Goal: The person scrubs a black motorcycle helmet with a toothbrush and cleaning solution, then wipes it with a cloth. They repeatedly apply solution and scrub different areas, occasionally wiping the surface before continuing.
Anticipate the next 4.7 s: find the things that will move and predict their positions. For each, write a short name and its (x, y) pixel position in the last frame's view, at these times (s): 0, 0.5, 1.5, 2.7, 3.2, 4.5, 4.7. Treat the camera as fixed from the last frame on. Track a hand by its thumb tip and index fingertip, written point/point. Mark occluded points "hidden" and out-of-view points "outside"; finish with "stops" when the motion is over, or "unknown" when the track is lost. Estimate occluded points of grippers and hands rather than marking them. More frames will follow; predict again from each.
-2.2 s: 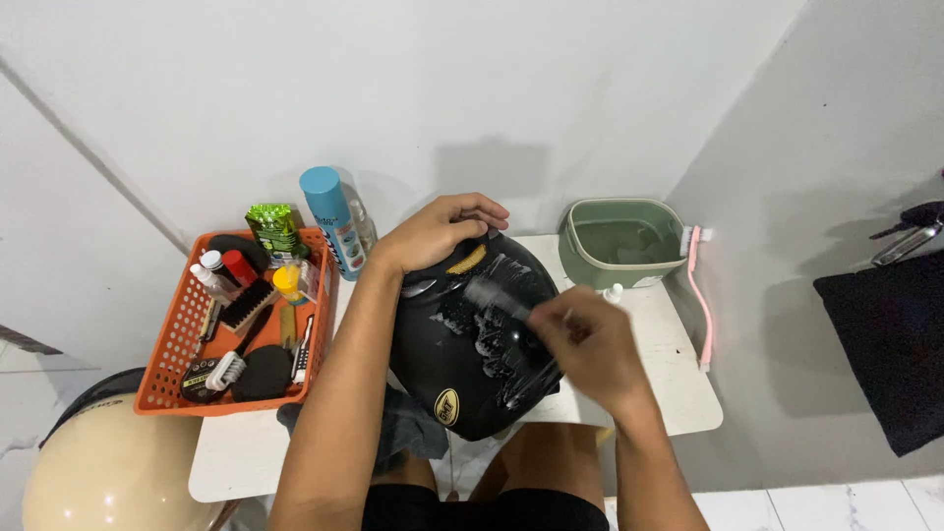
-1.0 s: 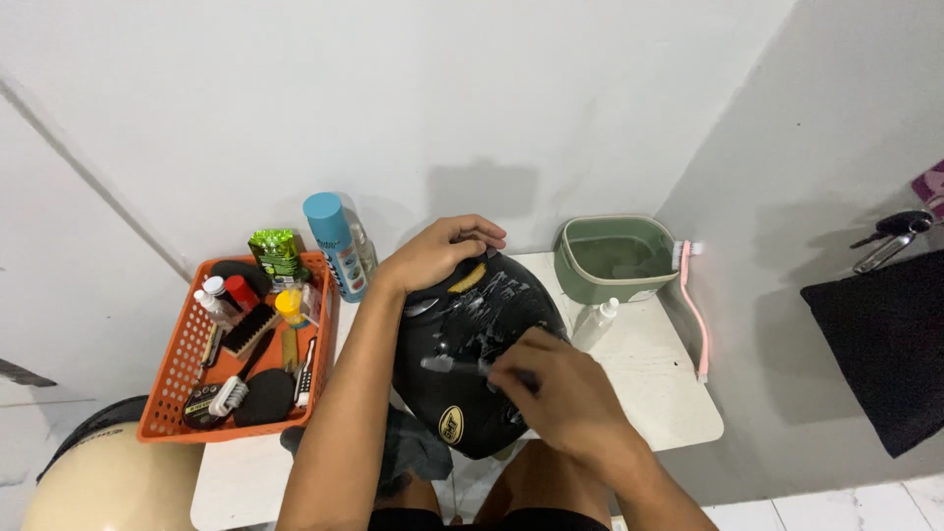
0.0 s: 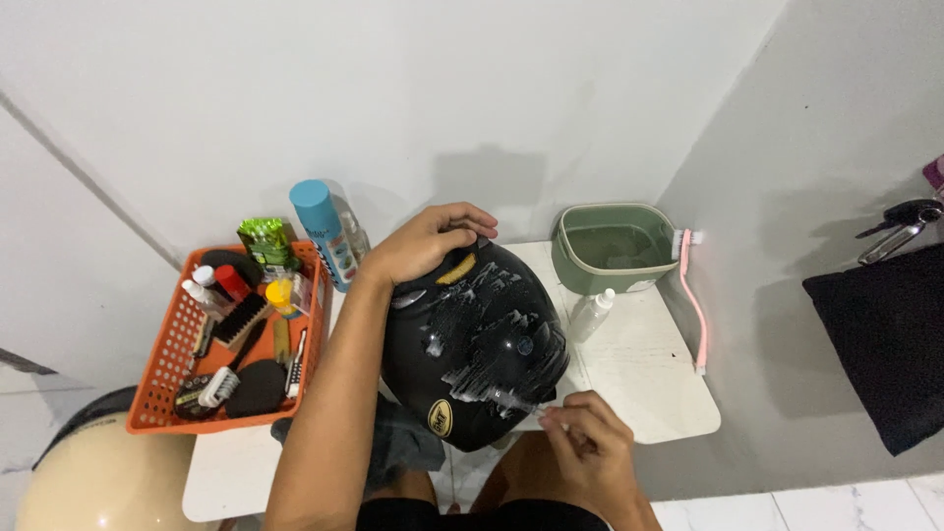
clear-handled toothbrush: (528, 407) (510, 418) (557, 386) (532, 301) (513, 287) (511, 287) (473, 318)
left hand: (473, 235)/(496, 229) (472, 234)/(495, 229) (471, 236)/(497, 231) (479, 235)/(501, 226) (476, 212)/(499, 221) stops
right hand: (543, 421)/(545, 420) (528, 431)/(529, 430) (562, 404)/(563, 400) (541, 311)/(533, 302) (532, 301)/(528, 295) (523, 300)/(520, 302) (490, 328)/(493, 327)

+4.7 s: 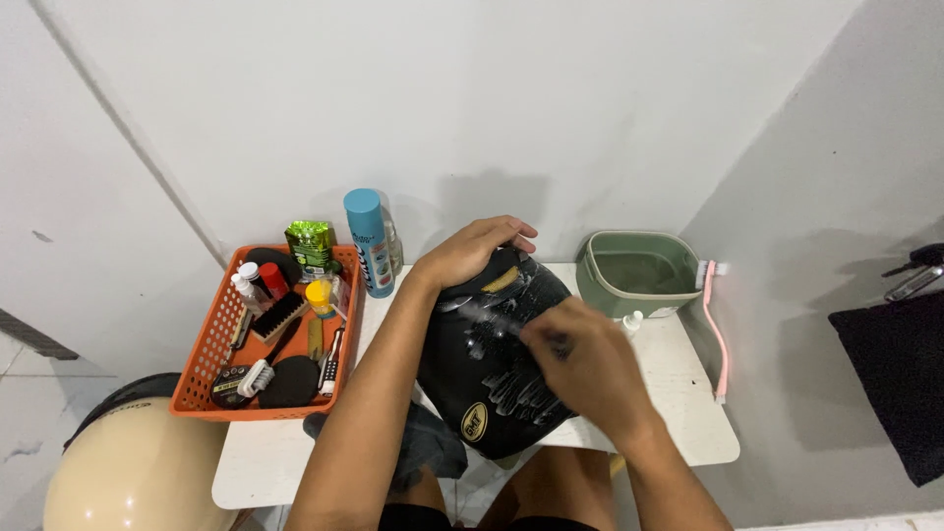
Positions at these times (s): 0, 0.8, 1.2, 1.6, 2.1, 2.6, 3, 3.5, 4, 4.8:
clear-handled toothbrush: (509, 326) (557, 295) (552, 285) (553, 283) (503, 331) (514, 331) (549, 335) (565, 346) (577, 367) (523, 357)
black motorcycle helmet: (504, 351) (505, 354) (502, 354) (501, 352) (497, 356) (486, 356) (486, 356) (486, 356) (486, 356) (476, 361)
dark grey cloth: (413, 441) (413, 441) (413, 441) (413, 441) (413, 441) (413, 441) (413, 441) (373, 443) (370, 435) (357, 447)
left hand: (518, 221)/(537, 235) (514, 223)/(534, 235) (510, 220)/(532, 231) (510, 217)/(532, 228) (506, 216)/(531, 230) (471, 201)/(495, 215) (404, 372)/(388, 331) (381, 463)/(377, 424) (374, 403)/(383, 382) (405, 410)/(396, 374)
right hand: (525, 337)/(527, 336) (571, 312)/(567, 309) (570, 295)/(564, 291) (566, 294)/(561, 289) (517, 343)/(515, 343) (530, 352)/(528, 348) (569, 351)/(557, 350) (576, 369)/(573, 365) (587, 387)/(586, 392) (536, 375)/(532, 374)

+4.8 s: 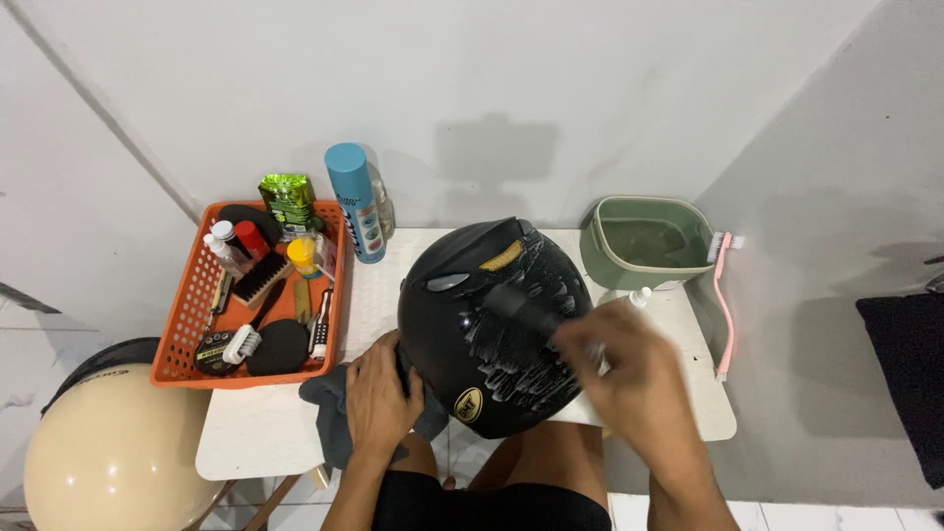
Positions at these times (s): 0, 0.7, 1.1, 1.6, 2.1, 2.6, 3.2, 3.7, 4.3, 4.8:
clear-handled toothbrush: (546, 323) (596, 329) (573, 392) (581, 401) (612, 363) (613, 351) (610, 317) (605, 282) (553, 261) (536, 279)
black motorcycle helmet: (494, 326) (501, 315) (511, 310) (512, 309) (512, 311) (510, 312) (509, 314) (507, 317) stops
dark grey cloth: (363, 407) (366, 398) (372, 397) stops
right hand: (560, 343)/(556, 341) (608, 354)/(605, 353) (586, 401)/(582, 402) (587, 406)/(589, 413) (608, 384)/(607, 390) (610, 369)/(610, 372) (615, 334)/(614, 343) (613, 296)/(611, 300) (561, 286)/(559, 288) (553, 287)/(545, 291)

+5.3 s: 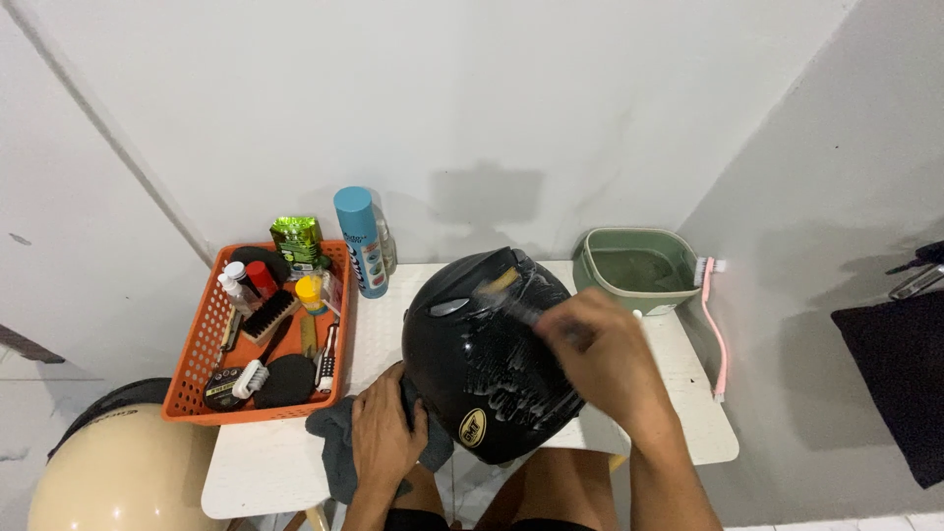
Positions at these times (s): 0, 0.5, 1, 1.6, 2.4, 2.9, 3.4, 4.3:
clear-handled toothbrush: (524, 314) (521, 295) (507, 311) (616, 313) (670, 289) (634, 263) (663, 269) (489, 308)
right hand: (547, 329)/(539, 333) (533, 307)/(530, 310) (529, 326)/(520, 329) (618, 327)/(619, 321) (678, 308)/(676, 307) (651, 268)/(636, 265) (677, 282)/(669, 282) (512, 318)/(506, 320)

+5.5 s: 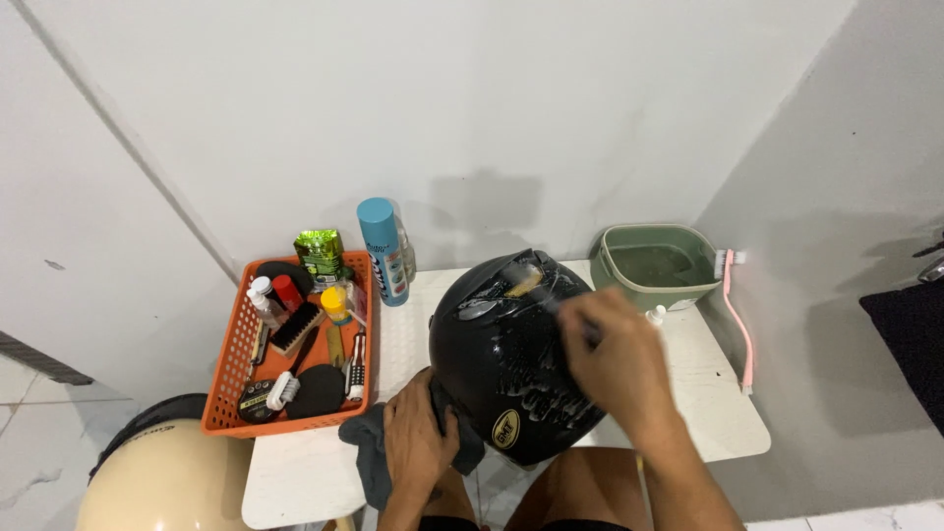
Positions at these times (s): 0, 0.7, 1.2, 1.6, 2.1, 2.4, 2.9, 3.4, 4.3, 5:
clear-handled toothbrush: (550, 301) (559, 300) (579, 272) (557, 299) (562, 308) (527, 333) (527, 339) (574, 318) (523, 300) (493, 340)
right hand: (569, 317)/(562, 321) (580, 311)/(574, 309) (595, 275)/(589, 283) (572, 302)/(568, 309) (585, 321)/(578, 320) (547, 341)/(537, 338) (544, 346)/(535, 347) (598, 335)/(588, 333) (544, 310)/(534, 310) (509, 345)/(503, 344)

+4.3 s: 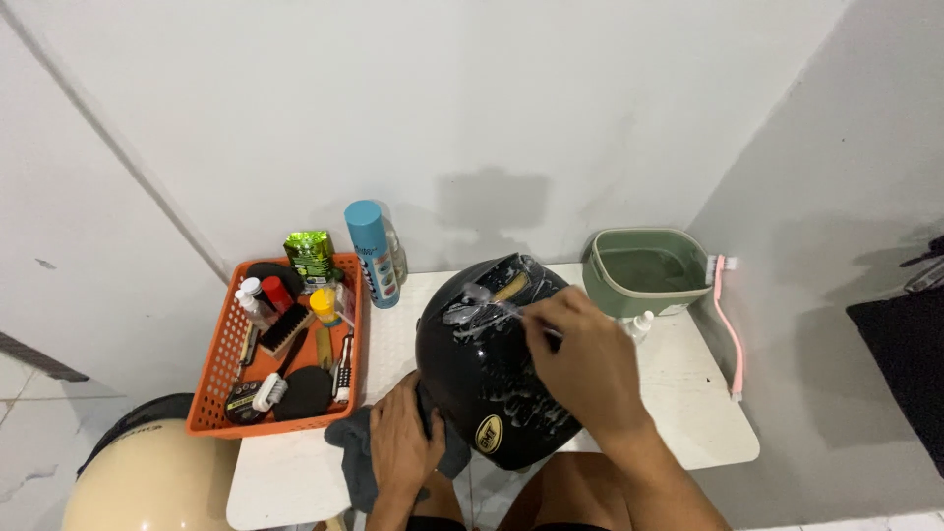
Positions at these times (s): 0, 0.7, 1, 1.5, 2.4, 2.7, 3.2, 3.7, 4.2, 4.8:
clear-handled toothbrush: (510, 308) (479, 348) (464, 332) (538, 301) (562, 324) (573, 288) (587, 298) (552, 342) (543, 366) (621, 370)
right hand: (531, 320)/(521, 318) (494, 354)/(489, 353) (476, 326)/(486, 346) (555, 313)/(547, 312) (586, 337)/(578, 335) (588, 300)/(583, 304) (602, 308)/(597, 309) (571, 360)/(561, 356) (562, 382)/(553, 375) (632, 389)/(630, 387)

